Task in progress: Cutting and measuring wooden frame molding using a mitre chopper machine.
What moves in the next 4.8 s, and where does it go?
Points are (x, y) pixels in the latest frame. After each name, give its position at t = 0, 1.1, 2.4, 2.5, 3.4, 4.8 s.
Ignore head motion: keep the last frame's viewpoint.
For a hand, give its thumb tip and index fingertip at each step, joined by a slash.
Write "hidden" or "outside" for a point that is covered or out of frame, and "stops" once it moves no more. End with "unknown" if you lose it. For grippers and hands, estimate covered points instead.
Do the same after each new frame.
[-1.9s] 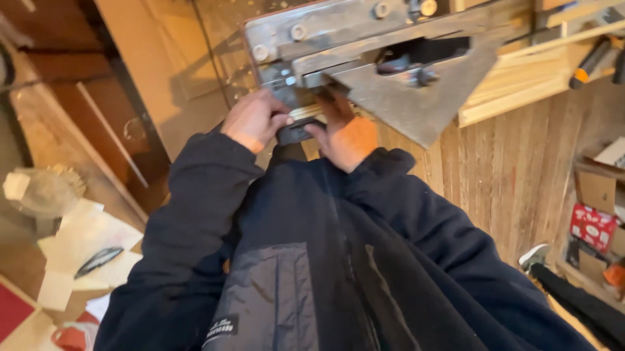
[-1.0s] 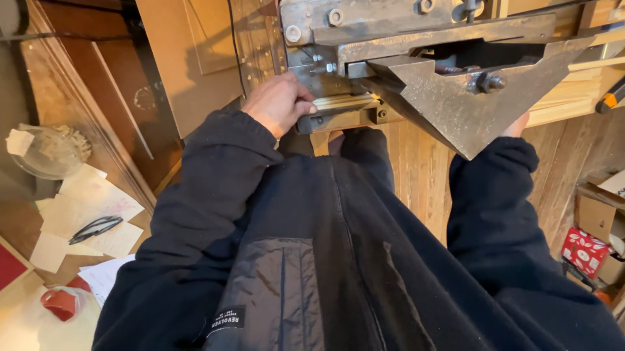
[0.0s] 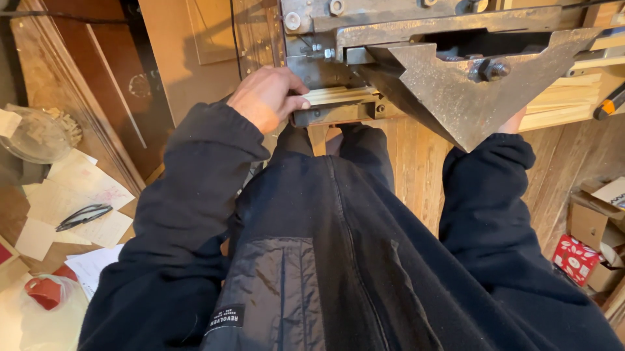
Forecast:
long wooden molding strip: (347, 94) (364, 108) (359, 94) stops
shorter wooden molding strip: (347, 99) (359, 119) (361, 107) (361, 106) (363, 105) (388, 109)
small wooden offcut: hidden (547, 106) (545, 93) (545, 92) (542, 89) hidden
left hand: (307, 103)/(302, 92) (325, 131)/(332, 110) (332, 117)/(333, 92) (331, 118)/(334, 92) (332, 116)/(336, 91) (283, 96)/(295, 90)
right hand: (517, 84)/(505, 73) (538, 90)/(533, 102) (534, 77)/(525, 77) (529, 72)/(522, 66) (527, 72)/(519, 72) (469, 117)/(468, 104)

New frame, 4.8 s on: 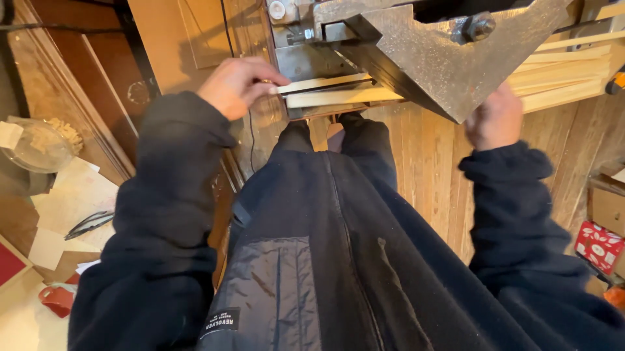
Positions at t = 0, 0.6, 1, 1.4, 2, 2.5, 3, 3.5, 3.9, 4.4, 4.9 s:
long wooden molding strip: (347, 79) (347, 79) (343, 80) (343, 80) (336, 80) (336, 90) (336, 90) (336, 90) hidden hidden hidden
shorter wooden molding strip: (381, 95) (344, 70) (341, 65) (335, 66) (335, 66) (335, 66) (335, 66) hidden hidden hidden hidden
small wooden offcut: hidden hidden hidden hidden hidden (532, 68) (375, 189) (356, 293) outside outside outside
left hand: (272, 88)/(283, 82) (269, 90)/(276, 83) (263, 93)/(266, 85) (268, 91)/(272, 84) (220, 97)/(225, 88) (200, 86)/(192, 68) (292, 220)/(286, 220) (367, 264)/(367, 261) (399, 283)/(400, 279) (448, 270)/(448, 263) (453, 282)/(450, 276)
right hand: (467, 97)/(465, 83) (493, 41)/(491, 47) (476, 58)/(483, 51) (475, 57)/(487, 42) (476, 60)/(488, 43) (519, 74)/(520, 66) (351, 195)/(370, 190) (354, 304)/(361, 293) outside outside outside

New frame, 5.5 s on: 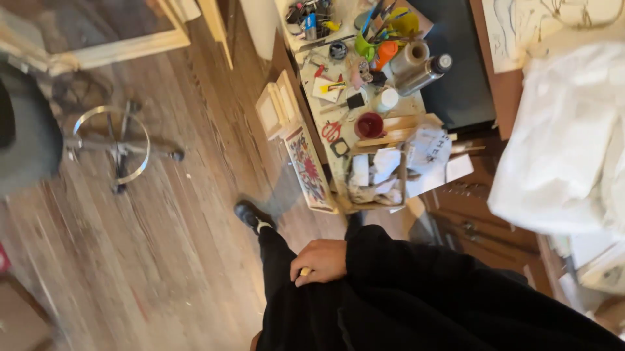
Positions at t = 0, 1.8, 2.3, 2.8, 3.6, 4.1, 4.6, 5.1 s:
small wooden offcut: (306, 272) hidden hidden hidden outside outside outside outside

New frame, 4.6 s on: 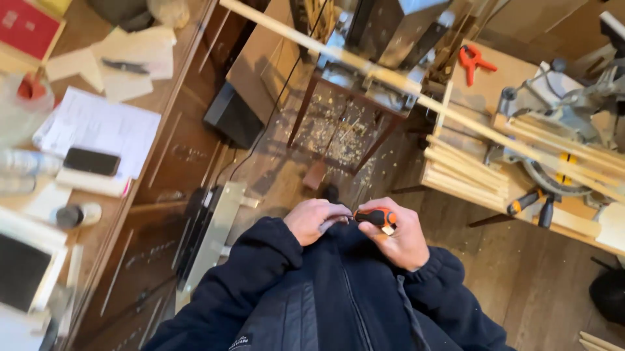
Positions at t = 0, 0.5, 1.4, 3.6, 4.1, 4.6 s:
long wooden molding strip: (422, 99) (422, 99) (366, 96) (363, 79) (367, 65) (361, 72)
orange and black screwdriver: (367, 216) (418, 133) (437, 85) hidden hidden (368, 54)
small wooden offcut: (388, 230) (438, 145) (439, 95) hidden hidden (375, 61)
left hand: (341, 220)/(349, 215) (335, 78)/(336, 76) (334, 52)/(334, 48) (333, 60)/(331, 54) (339, 47)/(342, 44) (338, 56)/(336, 57)
right hand: (360, 225)/(364, 209) (414, 136)/(417, 130) (421, 89)/(430, 87) unknown

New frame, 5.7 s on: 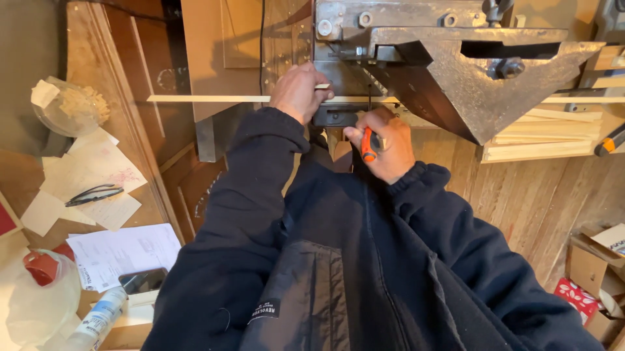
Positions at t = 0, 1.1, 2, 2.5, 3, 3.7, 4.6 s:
orange and black screwdriver: (369, 139) (359, 140) (357, 139) (356, 140) (359, 133) (352, 140) (354, 137)
small wooden offcut: (384, 143) (372, 143) (368, 142) (367, 142) (372, 136) (362, 142) (367, 138)
small wooden offcut: (321, 87) (325, 87) (312, 53) (326, 40) (322, 93) (330, 105) (325, 93)
left hand: (330, 96)/(326, 88) (328, 95)/(327, 89) (328, 55)/(315, 16) (335, 33)/(313, 28) (336, 88)/(319, 92) (342, 105)/(340, 101) (329, 83)/(327, 82)

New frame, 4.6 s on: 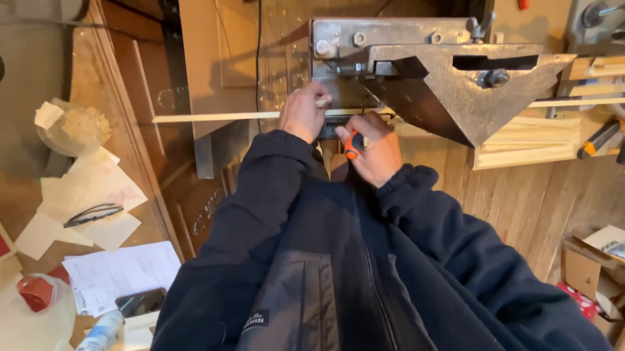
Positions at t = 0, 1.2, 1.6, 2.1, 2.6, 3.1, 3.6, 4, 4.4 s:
orange and black screwdriver: (353, 141) (378, 142) (386, 139) (411, 138) (400, 128) (401, 131) (405, 126) stops
small wooden offcut: (366, 142) (394, 143) (414, 150) (438, 159) (418, 138) (420, 139) hidden hidden hidden
small wooden offcut: (322, 101) (342, 100) (343, 111) (348, 113) stops
left hand: (326, 92)/(325, 91) (335, 99)/(349, 91) (348, 108)/(361, 93) (364, 116)/(366, 91) (363, 117)/(362, 92) (365, 120)/(355, 100) (362, 120)/(353, 103) (362, 119)/(362, 93) (363, 119)/(362, 94)
right hand: (337, 132)/(348, 134) (358, 138)/(360, 133) (369, 143)/(368, 127) (413, 147)/(412, 133) (405, 136)/(413, 132) (406, 141)/(411, 143) (411, 136)/(416, 151) (410, 134)/(411, 138) (410, 133)/(413, 139)

